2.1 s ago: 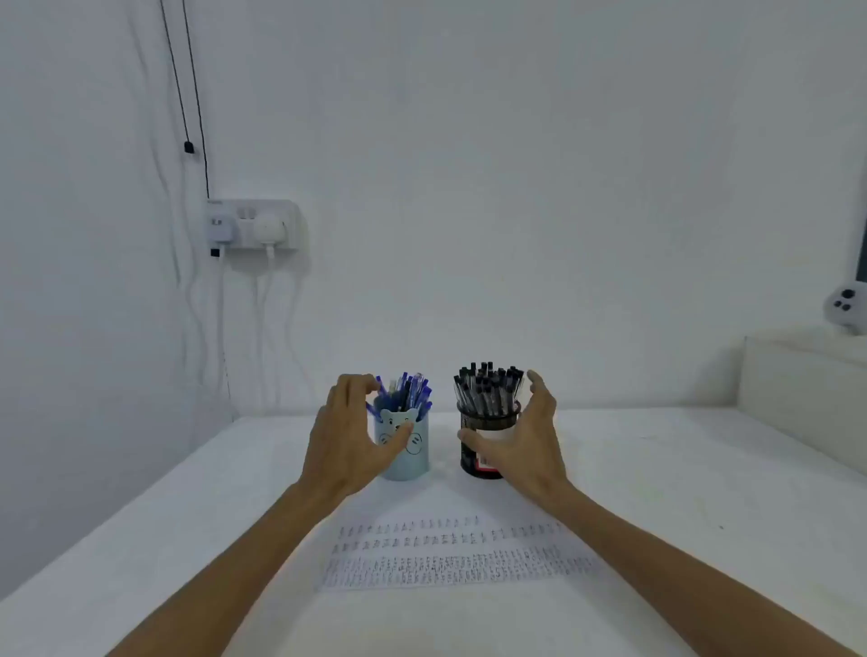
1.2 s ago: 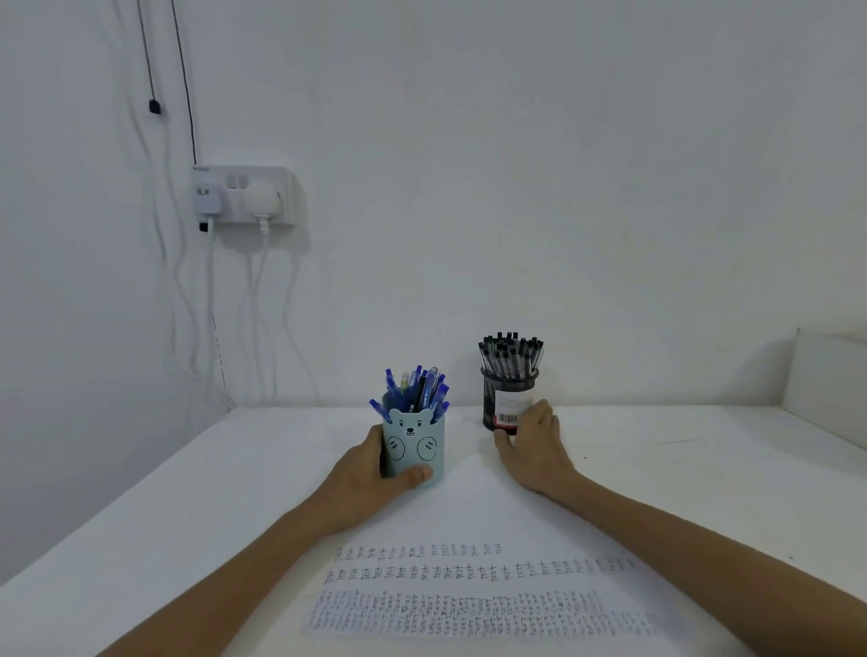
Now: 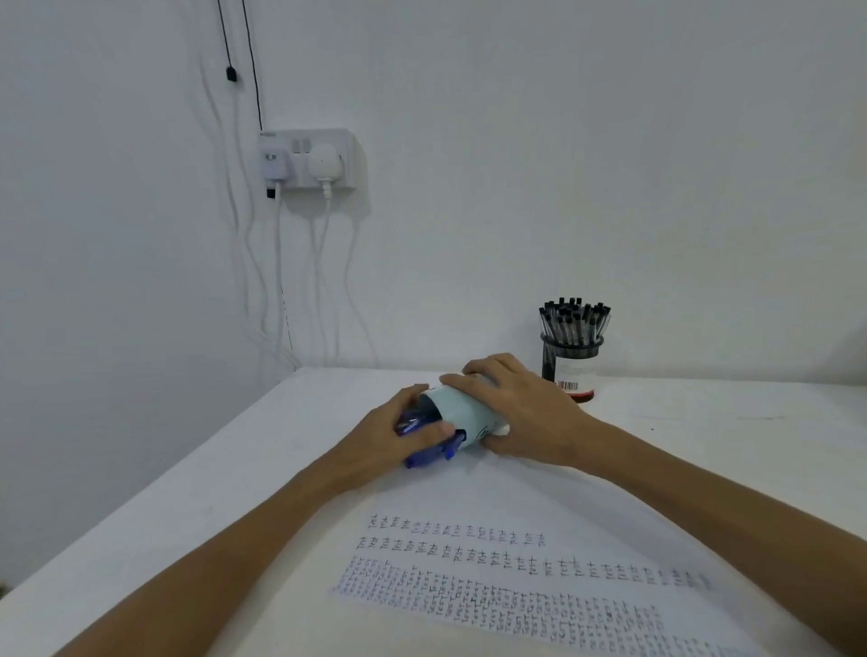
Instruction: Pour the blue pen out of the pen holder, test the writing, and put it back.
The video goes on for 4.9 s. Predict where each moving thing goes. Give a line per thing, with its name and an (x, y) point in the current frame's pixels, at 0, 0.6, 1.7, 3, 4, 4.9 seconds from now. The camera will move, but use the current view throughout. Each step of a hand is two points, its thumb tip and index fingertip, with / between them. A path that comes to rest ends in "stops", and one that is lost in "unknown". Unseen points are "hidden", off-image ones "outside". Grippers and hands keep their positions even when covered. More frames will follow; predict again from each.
light blue bear pen holder: (462, 415) (505, 373) (490, 368) stops
bunch of blue pens: (428, 435) (448, 446) (453, 443) (419, 440) (409, 434) (409, 434)
blue ballpoint pen: hidden (499, 465) (499, 465) (496, 455) (462, 409) (500, 421)
left hand: (451, 425)/(438, 395) (447, 437)/(442, 403) (457, 464)/(456, 415) (404, 455)/(410, 427) (392, 527)/(428, 444) (410, 530)/(447, 462)
right hand: (483, 438)/(448, 376) (547, 392)/(498, 348) (512, 413)/(511, 382) (508, 451)/(492, 445) (450, 376)/(430, 419) (457, 416)/(458, 446)

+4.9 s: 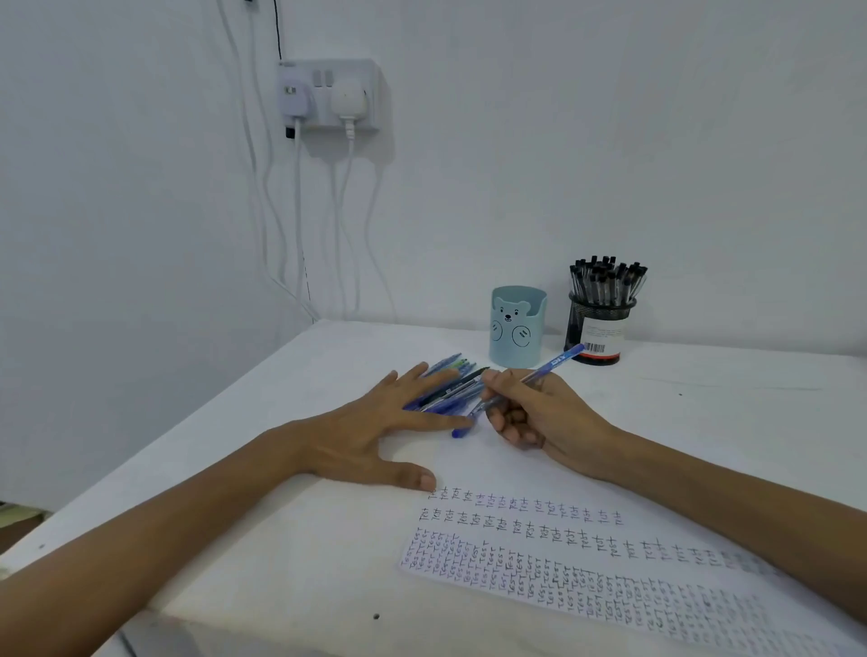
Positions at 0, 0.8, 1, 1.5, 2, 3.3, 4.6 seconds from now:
blue ballpoint pen: (528, 378) (528, 378) (524, 381) (515, 380) (487, 401) (486, 399) (496, 389)
left hand: (434, 479)/(472, 416) (438, 458)/(465, 408) (437, 465)/(458, 402) (437, 492)/(464, 407) (440, 491)/(470, 408) (439, 490)/(469, 407) (438, 488)/(460, 392)
right hand: (485, 371)/(485, 400) (481, 376)/(479, 408) (481, 400)/(480, 416) (474, 408)/(478, 415) (450, 437)/(458, 440) (453, 434)/(460, 442) (487, 355)/(481, 371)

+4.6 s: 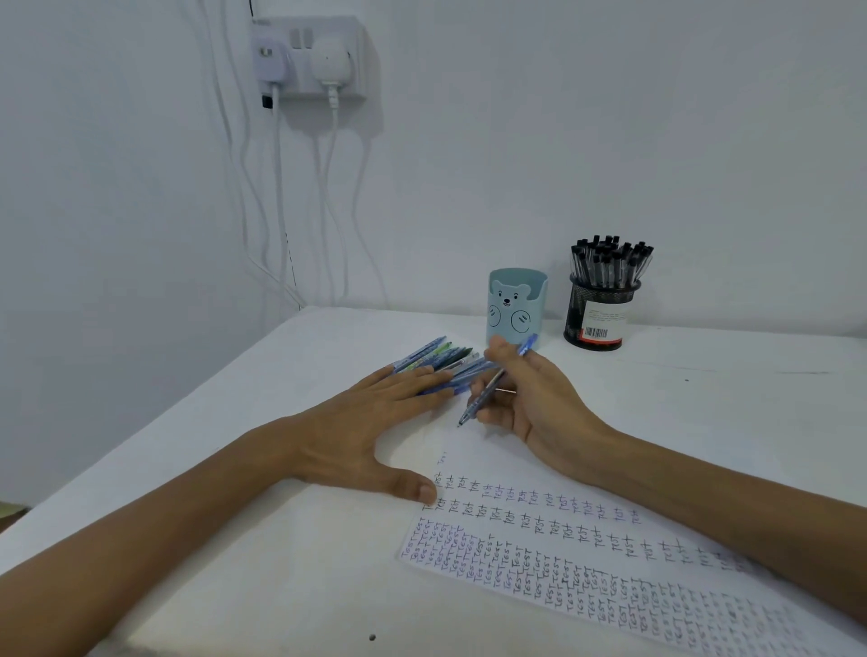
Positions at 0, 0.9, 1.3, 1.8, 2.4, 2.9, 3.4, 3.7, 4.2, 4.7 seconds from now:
blue ballpoint pen: (497, 379) (590, 379) hidden hidden hidden (577, 381) stops
blue ballpoint pen: hidden hidden hidden (502, 354) (527, 340) (490, 371) (493, 393) (493, 395) (494, 393) (493, 388)
left hand: (437, 488)/(457, 383) (438, 490)/(465, 404) (438, 493)/(455, 379) (438, 489)/(448, 382) stops
right hand: (487, 342)/(480, 360) (566, 354)/(578, 351) (515, 363)/(508, 358) (520, 363)/(522, 366) (509, 315)/(503, 354) (451, 384)/(454, 406) (456, 434)/(462, 441) (453, 436)/(459, 442) (457, 435)/(463, 442) (458, 428)/(468, 441)

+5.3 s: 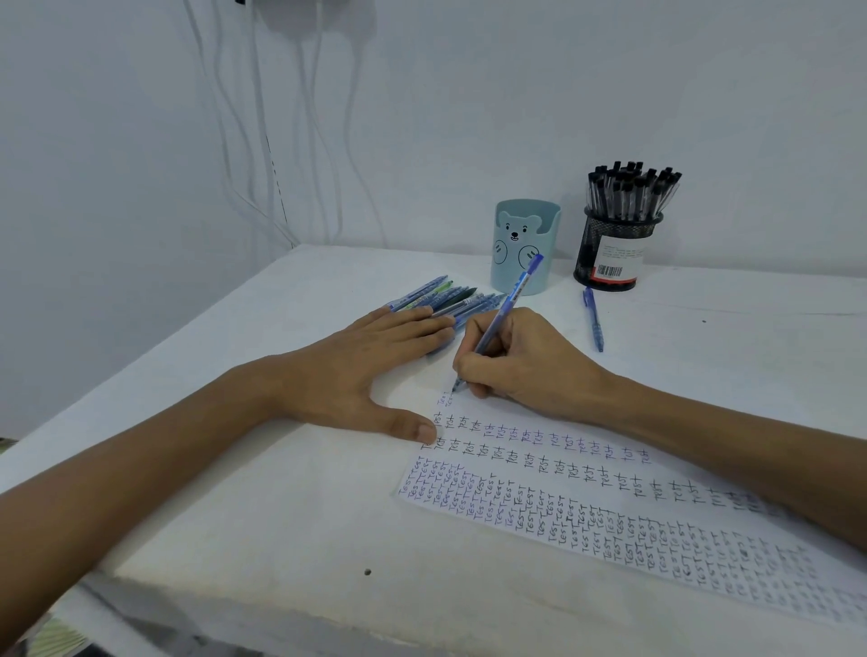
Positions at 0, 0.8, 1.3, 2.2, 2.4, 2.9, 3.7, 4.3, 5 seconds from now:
bunch of blue pens: (443, 305) (443, 305) (443, 305) (443, 305) (424, 313) (424, 308) (440, 306) stops
blue ballpoint pen: (499, 321) (500, 315) (507, 312) hidden hidden hidden (585, 309) stops
blue ballpoint pen: hidden hidden hidden hidden (457, 333) (476, 306) (512, 284) (494, 326) (493, 330)
left hand: (436, 425)/(450, 323) (436, 427)/(450, 323) (435, 428)/(449, 324) (436, 424)/(453, 311) (421, 346)/(430, 297) (426, 385)/(421, 295) (436, 400)/(420, 299) (435, 409)/(424, 301) (436, 409)/(423, 301)
right hand: (463, 366)/(473, 377) (499, 269)/(483, 298) (495, 268)/(472, 295) (486, 327)/(471, 316) (479, 325)/(467, 314) (468, 313)/(502, 312) (487, 271)/(477, 306) (460, 359)/(468, 373) (460, 372)/(466, 379)

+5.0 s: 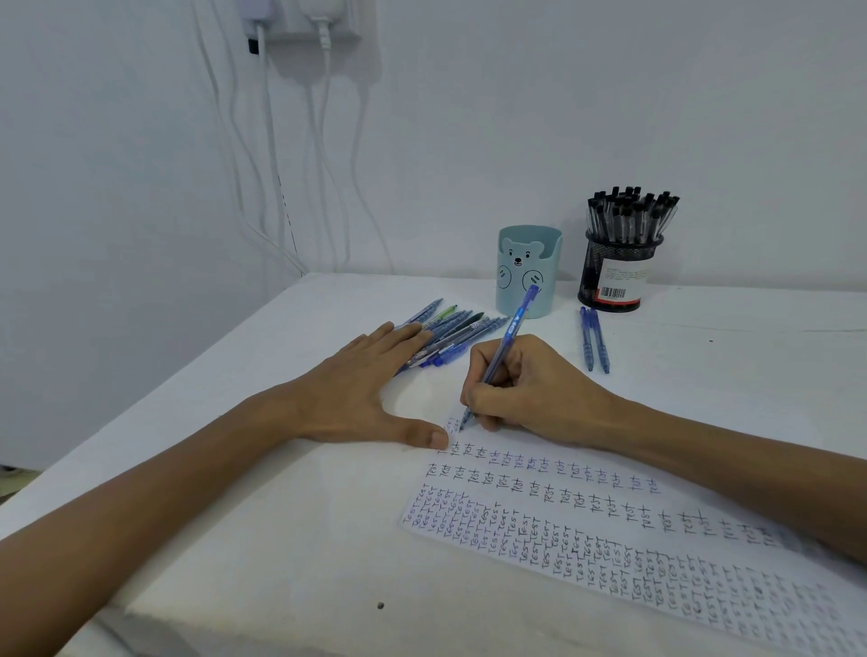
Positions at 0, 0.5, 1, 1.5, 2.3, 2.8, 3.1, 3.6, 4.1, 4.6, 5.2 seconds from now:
blue ballpoint pen: (500, 356) (501, 352) (500, 352) (518, 335) (502, 344) (573, 331) hidden hidden hidden hidden (578, 336)
blue ballpoint pen: hidden hidden hidden hidden hidden hidden hidden (473, 352) (473, 335) (498, 315) (518, 324)
right hand: (468, 399)/(474, 405) (467, 395)/(478, 405) (470, 393)/(481, 403) (479, 357)/(490, 374) (493, 300)/(472, 337) (554, 305)/(560, 294) (541, 292)/(541, 294) (479, 348)/(476, 341) (486, 331)/(480, 329) (472, 323)/(498, 321) (474, 354)/(484, 363)

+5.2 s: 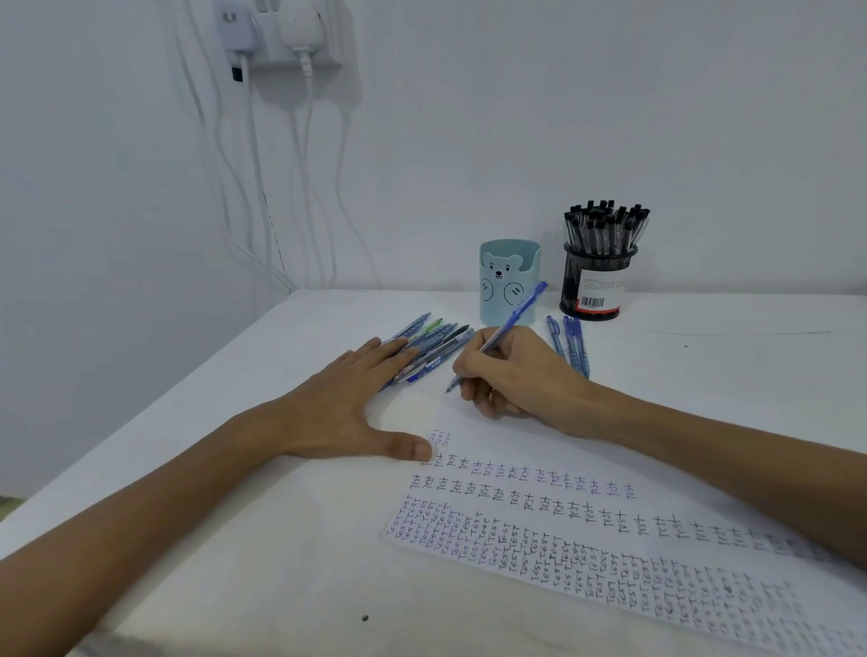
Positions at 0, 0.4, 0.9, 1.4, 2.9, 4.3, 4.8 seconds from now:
blue ballpoint pen: (497, 336) (484, 367) (483, 366) (482, 364) (497, 347) (564, 337) hidden
right hand: (456, 366)/(466, 374) (450, 411)/(461, 418) (450, 414)/(461, 419) (449, 410)/(467, 417) (450, 353)/(464, 352) (528, 314)/(570, 309) (468, 349)/(453, 336)

